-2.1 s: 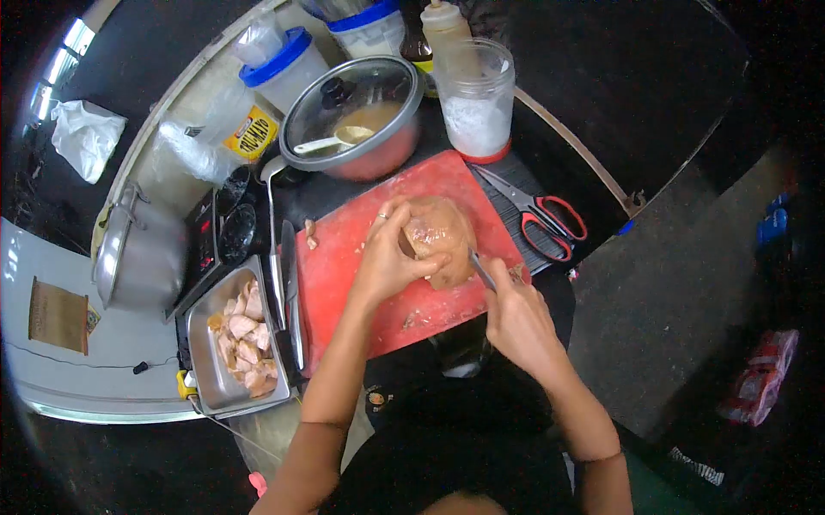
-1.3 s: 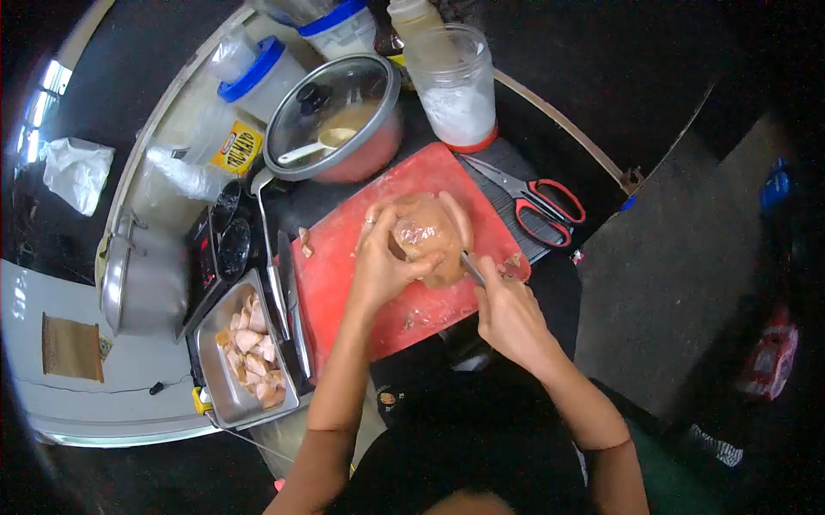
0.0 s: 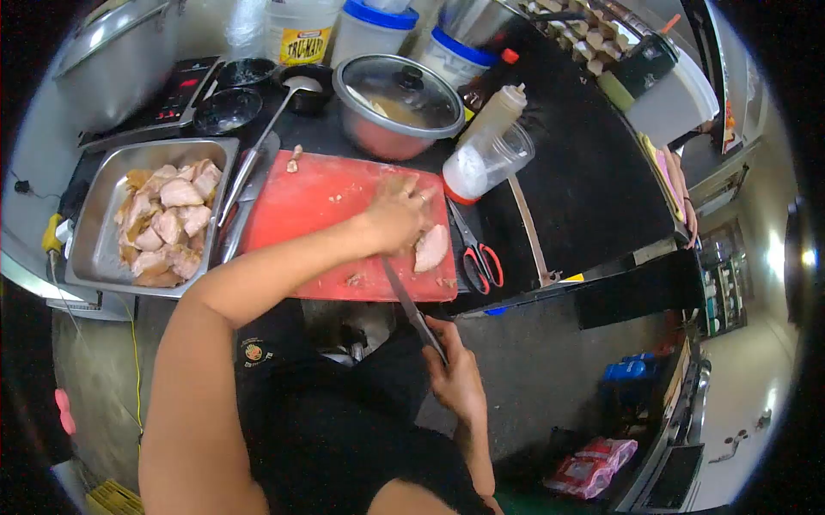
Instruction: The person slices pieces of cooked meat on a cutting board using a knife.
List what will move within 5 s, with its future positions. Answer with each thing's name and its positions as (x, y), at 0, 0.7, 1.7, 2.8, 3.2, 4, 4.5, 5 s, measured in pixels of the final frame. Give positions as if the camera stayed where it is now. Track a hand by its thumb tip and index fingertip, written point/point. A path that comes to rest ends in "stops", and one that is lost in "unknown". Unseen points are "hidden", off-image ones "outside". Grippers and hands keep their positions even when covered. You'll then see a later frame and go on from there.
black-handled kitchen knife: (412, 313) (495, 323) (380, 271) (401, 280) stops
large chunk of cooked meat with brown skin: (397, 200) (378, 198) stops
wedge-shaped slice of cooked meat: (432, 247) (441, 250) (328, 237) (327, 229) (313, 234) (327, 237) (325, 226) (323, 230)
left hand: (405, 242)/(426, 225) (434, 262)/(435, 241) (316, 249)/(316, 225) (316, 224)/(323, 208) (272, 204)/(281, 190) (321, 255)/(323, 221) (327, 235)/(325, 209) (316, 247)/(322, 217)
right hand: (428, 349)/(432, 321) (503, 373)/(512, 349) (403, 321)/(402, 288) (421, 330)/(423, 299) (416, 327)/(419, 296) (417, 330)/(422, 299) stops

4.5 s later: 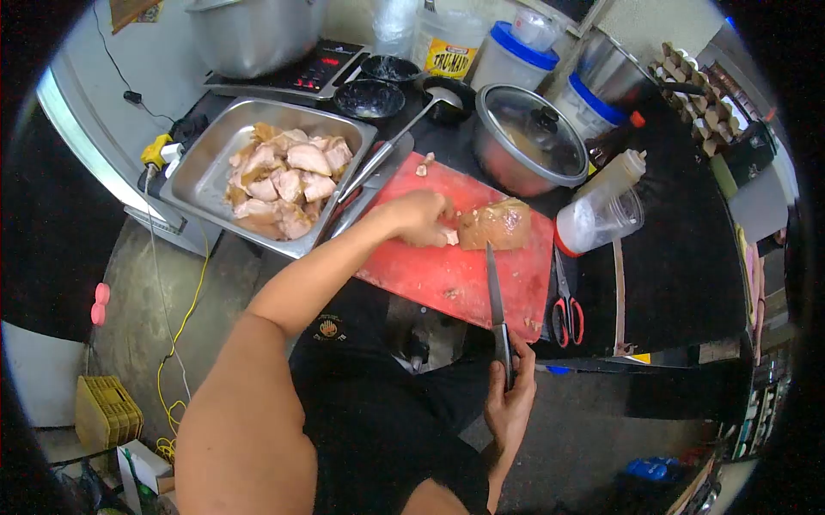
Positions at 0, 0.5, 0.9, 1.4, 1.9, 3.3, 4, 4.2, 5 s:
black-handled kitchen knife: (498, 310) (493, 308) (491, 310) (491, 313) (490, 314) (496, 310) (496, 312) (496, 312) (528, 317)
wedge-shaped slice of cooked meat: (442, 236) (439, 239) (441, 237) (441, 236) (446, 224) (463, 218) (464, 232) (473, 204) (418, 232)
left hand: (440, 244)/(443, 220) (425, 252)/(439, 226) (427, 252)/(433, 224) (427, 250)/(442, 217) (431, 234)/(449, 216) (445, 228)/(467, 210) (450, 234)/(469, 218) (452, 219)/(464, 202) (486, 224)/(490, 206)
right hand: (499, 361)/(515, 333) (496, 361)/(510, 335) (494, 364)/(509, 337) (493, 368)/(508, 339) (491, 364)/(507, 335) (496, 363)/(513, 335) (497, 363)/(514, 335) (497, 363)/(513, 336) (518, 362)/(537, 340)

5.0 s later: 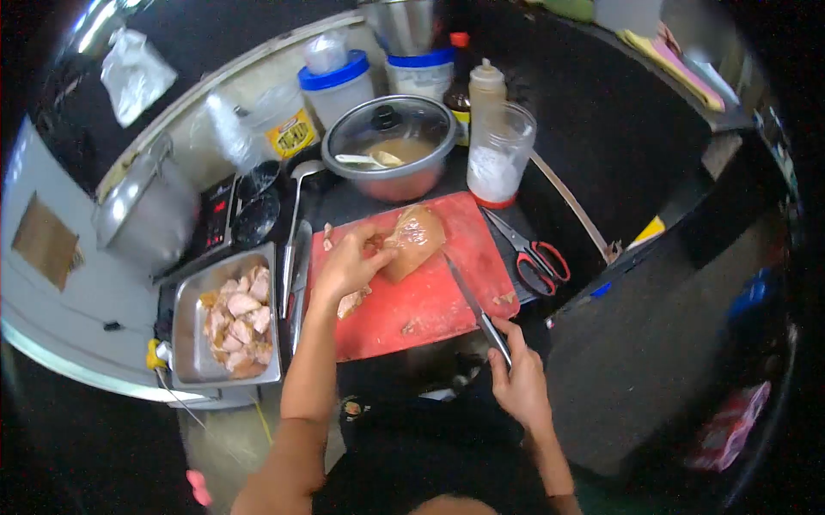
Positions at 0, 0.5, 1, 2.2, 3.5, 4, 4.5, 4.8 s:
black-handled kitchen knife: (474, 306) (483, 290) (478, 278) (467, 286) (447, 239) (447, 239) (448, 247) (450, 260)
large chunk of cooked meat with brown skin: (412, 241) (458, 248) (452, 245) (459, 239) (447, 230) (443, 230) stops
left hand: (390, 254)/(387, 234) (415, 254)/(398, 222) (418, 259)/(410, 224) (436, 285)/(409, 233) stops
right hand: (494, 351)/(498, 321) (486, 321)/(493, 288) (487, 327)/(493, 288) (484, 345)/(482, 300) (454, 291)/(460, 248) (458, 290)/(461, 248) (463, 299)/(463, 259) (464, 313)/(463, 272)

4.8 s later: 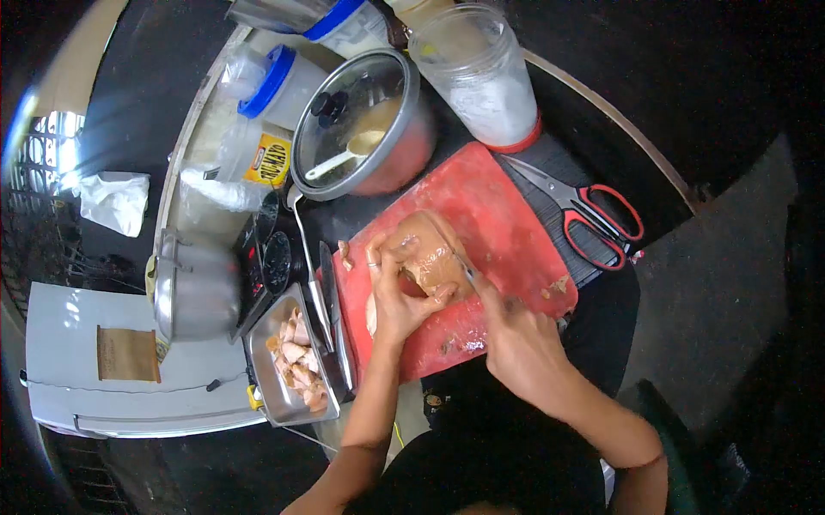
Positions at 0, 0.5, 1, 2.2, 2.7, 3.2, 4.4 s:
black-handled kitchen knife: (462, 264) (460, 261) (449, 243) (480, 294) (503, 342) (477, 328) (429, 296)
large chunk of cooked meat with brown skin: (427, 255) (427, 254) (423, 251) (424, 252) (415, 254) (402, 236) (399, 231)
left hand: (457, 287)/(410, 241) (455, 286)/(409, 242) (455, 284)/(411, 240) (453, 280)/(406, 241) (429, 282)/(402, 229) (439, 273)/(397, 230) (408, 256)/(373, 239)
right hand: (496, 328)/(483, 276) (490, 321)/(478, 265) (482, 299)/(471, 250) (510, 351)/(502, 310) (540, 391)/(534, 361) (515, 377)/(508, 346) (461, 349)/(451, 297)

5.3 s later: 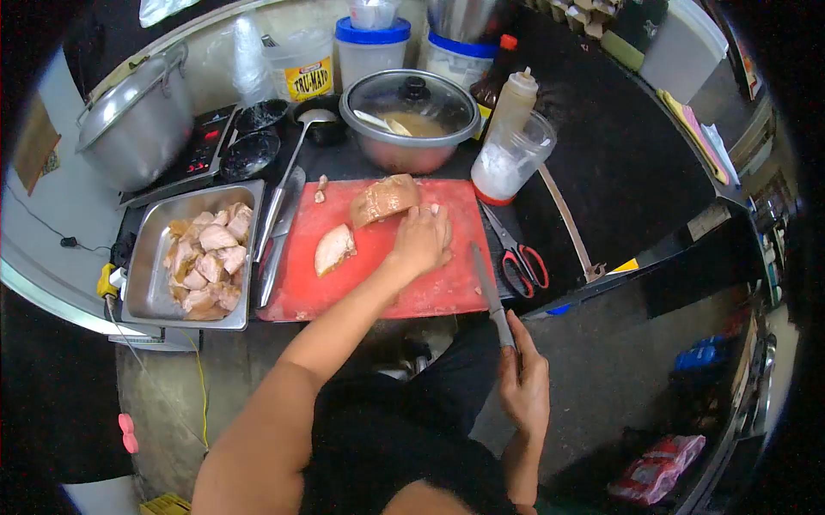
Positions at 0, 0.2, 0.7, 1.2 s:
black-handled kitchen knife: (490, 294) (485, 292) (451, 277) (447, 270)
pale pink oval slice of cooked meat: (438, 229) (446, 248) stops
left hand: (444, 252)/(443, 211) (437, 269)/(452, 223) (433, 271)/(427, 228) (435, 266)/(428, 228)
right hand: (506, 351)/(512, 314) (499, 346)/(507, 308) (470, 332)/(473, 293) (466, 321)/(463, 284)

